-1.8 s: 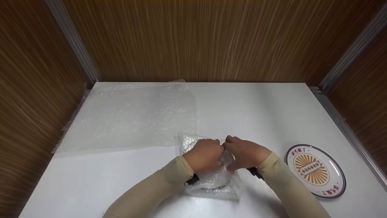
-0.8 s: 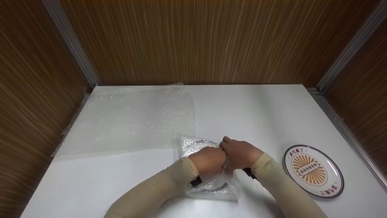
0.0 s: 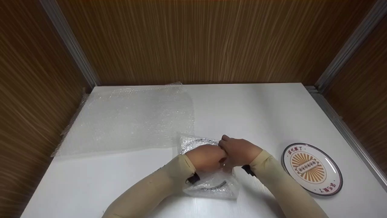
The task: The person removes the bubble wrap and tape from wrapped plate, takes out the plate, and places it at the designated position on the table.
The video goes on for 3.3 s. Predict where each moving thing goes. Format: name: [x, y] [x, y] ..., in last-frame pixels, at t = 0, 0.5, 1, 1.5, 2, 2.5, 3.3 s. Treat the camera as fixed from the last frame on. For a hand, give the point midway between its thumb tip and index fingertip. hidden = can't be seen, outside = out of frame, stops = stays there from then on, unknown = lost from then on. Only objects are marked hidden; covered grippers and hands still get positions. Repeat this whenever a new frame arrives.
clear bubble wrap sheet: [209, 170] [208, 169] [207, 168] [205, 168] [203, 168] [197, 167] hidden
left hand: [224, 162] [222, 161] [217, 160] [210, 154] [187, 142] [155, 145] unknown
right hand: [228, 160] [229, 160] [227, 160] [218, 157] [217, 164] [217, 163] unknown

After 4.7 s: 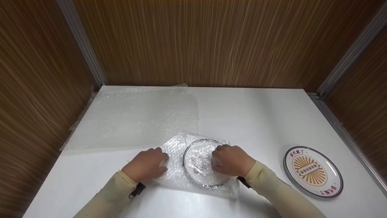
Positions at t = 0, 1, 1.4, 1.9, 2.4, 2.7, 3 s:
clear bubble wrap sheet: [200, 165] [202, 164] [202, 162] [204, 156] [205, 156] [205, 156] hidden
small white plate with red characters: [207, 163] [209, 162] [210, 161] [211, 155] stops
left hand: [170, 163] [199, 160] [202, 155] [202, 150] [203, 162] [206, 164] unknown
right hand: [220, 163] [216, 166] [220, 162] [224, 153] [225, 149] [226, 146] unknown

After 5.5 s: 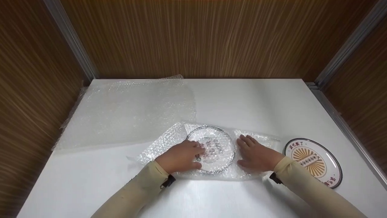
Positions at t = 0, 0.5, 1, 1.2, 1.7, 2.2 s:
right hand: [241, 150] [246, 150] [249, 154] stops

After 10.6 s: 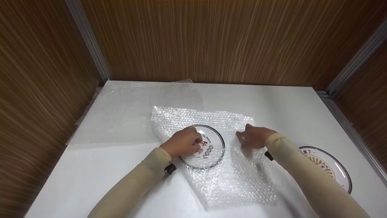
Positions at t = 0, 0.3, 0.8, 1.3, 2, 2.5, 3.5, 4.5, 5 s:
clear bubble wrap sheet: hidden [211, 154] [211, 155] [210, 156] [209, 157] [207, 156] [205, 158] stops

